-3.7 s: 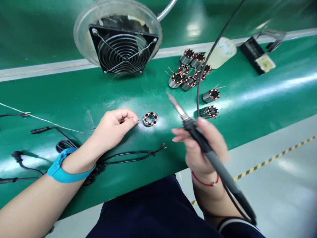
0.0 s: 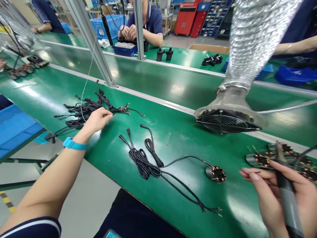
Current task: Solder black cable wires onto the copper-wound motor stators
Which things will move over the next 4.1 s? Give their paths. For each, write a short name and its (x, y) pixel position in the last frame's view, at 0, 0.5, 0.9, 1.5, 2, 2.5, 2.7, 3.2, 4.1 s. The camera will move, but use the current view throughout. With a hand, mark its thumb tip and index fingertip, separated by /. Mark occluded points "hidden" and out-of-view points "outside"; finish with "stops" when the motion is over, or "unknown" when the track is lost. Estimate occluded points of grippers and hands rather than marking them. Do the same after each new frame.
soldering iron: (287, 195) (291, 200) (305, 215) (228, 195) (235, 207) (254, 208) (253, 206) (260, 209) (255, 201)
copper-wound motor stator: (216, 174) (216, 174) (216, 174) (215, 165) (221, 166) stops
black coiled cable: (97, 118) (82, 110) (117, 135) (165, 167) (199, 176) (192, 176) (182, 176) (179, 168) (182, 173)
left hand: (113, 116)/(112, 117) (81, 92)/(80, 94) unknown
right hand: (244, 169)/(264, 161) (252, 175)/(268, 164) (267, 182)/(276, 174) (219, 183)/(217, 173) (218, 186)/(223, 179) (227, 186)/(246, 180) (227, 185)/(243, 177) (228, 185)/(250, 179) (228, 182)/(246, 173)

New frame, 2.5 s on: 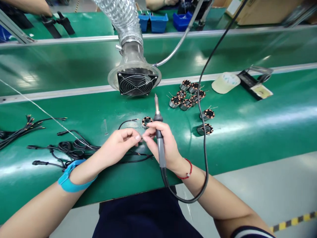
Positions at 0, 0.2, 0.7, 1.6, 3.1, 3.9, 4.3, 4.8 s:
soldering iron: (160, 141) (163, 139) (162, 139) (164, 134) (154, 128) (151, 126) (173, 144) (170, 149)
black coiled cable: (126, 147) (129, 149) (118, 146) (123, 150) stops
left hand: (141, 138)/(137, 144) (130, 148)/(131, 148) (130, 141)/(126, 145) (128, 135)/(129, 131) (136, 125)/(138, 127) (135, 125)/(135, 129) stops
right hand: (146, 137)/(148, 125) (148, 136)/(151, 123) (145, 135)/(152, 122) (150, 132)/(154, 118) (142, 127)/(142, 113) (144, 122)/(141, 110) (161, 138)/(160, 126) (155, 142)/(151, 136)

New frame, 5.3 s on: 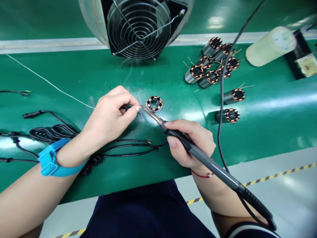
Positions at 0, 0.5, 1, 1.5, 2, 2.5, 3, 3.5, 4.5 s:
soldering iron: (201, 155) (197, 151) (180, 115) (159, 112) (160, 118) (166, 117) (164, 119) (203, 141) (210, 166)
right hand: (169, 137)/(164, 128) (167, 133)/(164, 119) (158, 109)/(158, 87) (151, 107)/(144, 86) (148, 113)/(144, 96) (150, 113)/(151, 88) (153, 112)/(147, 92) (175, 120)/(174, 94) (173, 142)/(177, 137)

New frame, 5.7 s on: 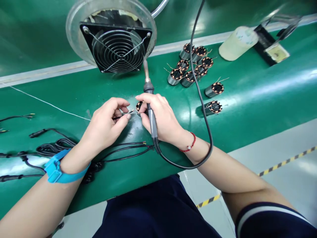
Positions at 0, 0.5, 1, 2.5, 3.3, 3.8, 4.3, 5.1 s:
soldering iron: (152, 116) (147, 121) (146, 123) (193, 97) (170, 87) (150, 117) (155, 122) (154, 123)
copper-wound motor stator: (141, 106) (141, 116) (139, 117) (104, 94) stops
copper-wound motor stator: (174, 77) (174, 77) (174, 77) (174, 77) (165, 83) (141, 114) (145, 121) (144, 121)
black coiled cable: (64, 143) (62, 143) (61, 143) (68, 136) stops
left hand: (128, 115)/(129, 110) (129, 116)/(124, 117) (128, 116)/(123, 119) (124, 113)/(126, 119) (124, 111)/(128, 114) (127, 113)/(131, 117) (119, 109)/(120, 113) (126, 112)/(126, 117)
right hand: (144, 113)/(135, 99) (141, 120)/(131, 103) (138, 122)/(128, 104) (185, 94)/(177, 83) (165, 92)/(158, 87) (143, 122)/(141, 107) (145, 128)/(140, 116) (143, 127)/(139, 115)

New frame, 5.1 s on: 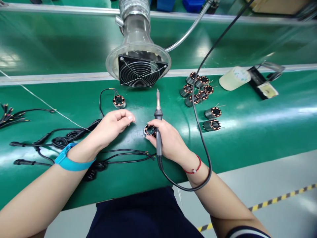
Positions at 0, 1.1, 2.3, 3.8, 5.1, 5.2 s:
soldering iron: (158, 134) (160, 133) (167, 137) (197, 148) (186, 147) (177, 142)
black coiled cable: (114, 151) (114, 151) (126, 135) (109, 145) stops
left hand: (137, 121)/(135, 125) (143, 133)/(141, 135) (146, 131)/(142, 134) (133, 128)/(132, 133) stops
right hand: (148, 136)/(147, 125) (151, 135)/(148, 122) (150, 136)/(156, 120) (166, 137)/(166, 132) (161, 136)/(159, 127) (155, 136)/(155, 121)

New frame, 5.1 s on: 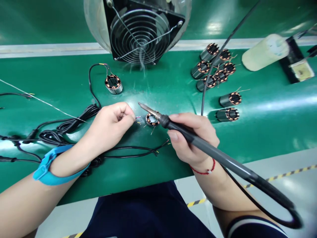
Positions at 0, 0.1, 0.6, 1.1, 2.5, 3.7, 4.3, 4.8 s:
soldering iron: (211, 151) (194, 141) (169, 126) (162, 121) (164, 124) (211, 177) (190, 151) (161, 128)
copper-wound motor stator: (152, 119) (152, 119) (152, 118) (151, 117) (154, 118) (159, 120) (157, 120) (152, 117)
black coiled cable: (104, 142) (104, 142) (104, 142) (104, 142) (120, 120) (123, 122) stops
right hand: (170, 132)/(168, 119) (161, 130)/(162, 110) (150, 119)/(148, 100) (150, 114)/(145, 98) (152, 118)/(148, 96) (172, 152)/(173, 145) (161, 127)/(153, 112) (152, 121)/(142, 104)

